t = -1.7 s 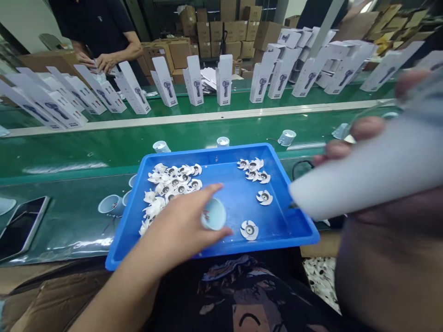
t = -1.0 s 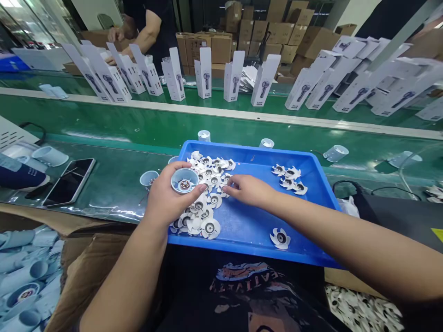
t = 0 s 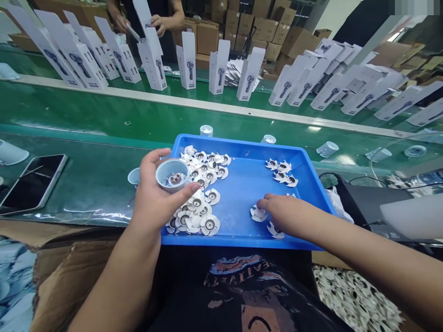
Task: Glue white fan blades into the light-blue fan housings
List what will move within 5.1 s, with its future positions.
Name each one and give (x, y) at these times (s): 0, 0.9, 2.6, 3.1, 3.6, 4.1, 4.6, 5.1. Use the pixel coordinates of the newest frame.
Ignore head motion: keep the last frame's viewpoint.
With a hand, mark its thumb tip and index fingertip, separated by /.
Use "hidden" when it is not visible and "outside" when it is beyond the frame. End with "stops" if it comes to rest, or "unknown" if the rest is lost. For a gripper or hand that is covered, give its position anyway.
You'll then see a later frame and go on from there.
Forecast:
white glue dispenser with green cap: (419, 218) hidden hidden hidden outside outside outside (441, 201)
light-blue fan housing: (172, 176) (236, 211) (179, 126) stops
light-blue fan housing: (135, 177) (135, 177) (135, 177) (196, 193) (277, 214) (319, 234) (294, 216) (190, 180)
left hand: (198, 183)/(168, 152) (246, 215)/(246, 195) (140, 186)/(142, 164) unknown
right hand: (277, 214)/(261, 212) (253, 214)/(242, 205) unknown

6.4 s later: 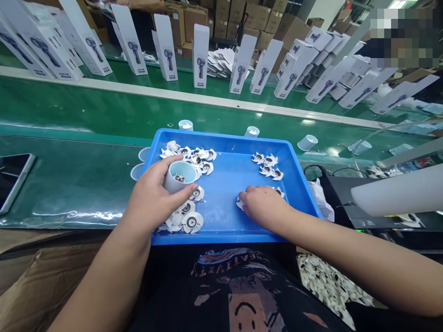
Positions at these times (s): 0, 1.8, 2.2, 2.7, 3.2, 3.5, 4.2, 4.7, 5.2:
white glue dispenser with green cap: (405, 192) (405, 192) (405, 192) (405, 192) outside outside hidden hidden hidden
light-blue fan housing: (181, 178) (120, 114) (154, 119) stops
light-blue fan housing: (138, 172) (138, 172) (138, 172) (126, 171) (290, 217) (327, 234) (173, 174) (139, 172) (137, 176)
white fan blade: hidden hidden hidden hidden hidden hidden (214, 167) (208, 183) (218, 193)
left hand: (194, 182)/(183, 159) (135, 109)/(128, 110) unknown

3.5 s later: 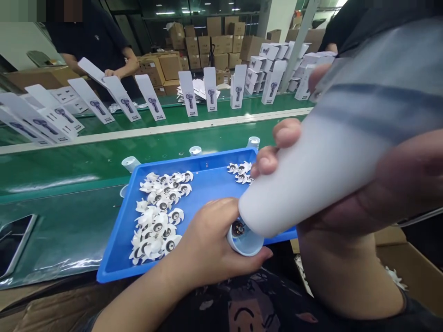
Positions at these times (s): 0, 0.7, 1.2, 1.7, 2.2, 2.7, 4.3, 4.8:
white glue dispenser with green cap: (350, 148) hidden hidden hidden (234, 211) hidden hidden hidden
light-blue fan housing: (245, 237) (135, 209) (104, 215) (101, 219) (113, 223) (156, 239) (98, 171) (119, 167)
light-blue fan housing: (125, 192) (125, 192) (125, 192) (125, 192) (125, 192) (125, 192) (125, 192) (102, 192)
white fan blade: hidden (179, 192) (184, 206) (198, 213) (192, 214) (165, 233) hidden hidden
left hand: (261, 248)/(252, 228) (155, 210)/(142, 194) (132, 212)/(108, 197) (130, 219)/(111, 198) (140, 224)/(127, 201) (174, 237)/(170, 225) (112, 172)/(109, 167) (110, 199)/(106, 181)

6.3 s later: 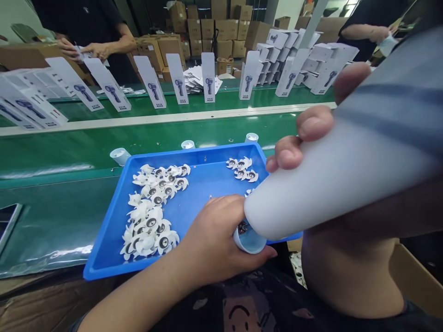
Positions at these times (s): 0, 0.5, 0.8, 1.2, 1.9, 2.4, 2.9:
white glue dispenser with green cap: (356, 157) (315, 187) (300, 198) hidden hidden hidden hidden
light-blue fan housing: (250, 236) (223, 227) (140, 219) (168, 227) (166, 219) (162, 214) (167, 221)
white fan blade: hidden hidden hidden hidden (168, 177) (169, 180) (163, 221)
left hand: (268, 252)/(256, 228) (239, 246)/(235, 199) (163, 222)/(154, 203) (184, 239)/(176, 210) (184, 238)/(169, 203) (178, 226)/(165, 198) (178, 224)/(167, 201)

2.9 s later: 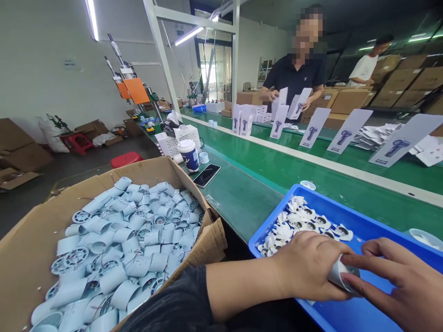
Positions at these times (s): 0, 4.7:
light-blue fan housing: (343, 275) (373, 195)

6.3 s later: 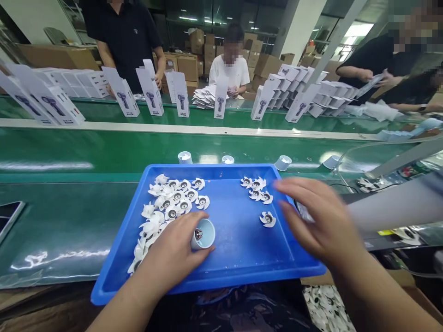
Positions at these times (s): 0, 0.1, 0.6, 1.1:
light-blue fan housing: (203, 234) (203, 235) (204, 243) (192, 233)
white fan blade: (256, 195) (256, 195) (244, 210) (230, 230)
left hand: (204, 243)/(207, 218) (203, 245)/(207, 218) (205, 253)/(208, 223) (197, 240)/(197, 210)

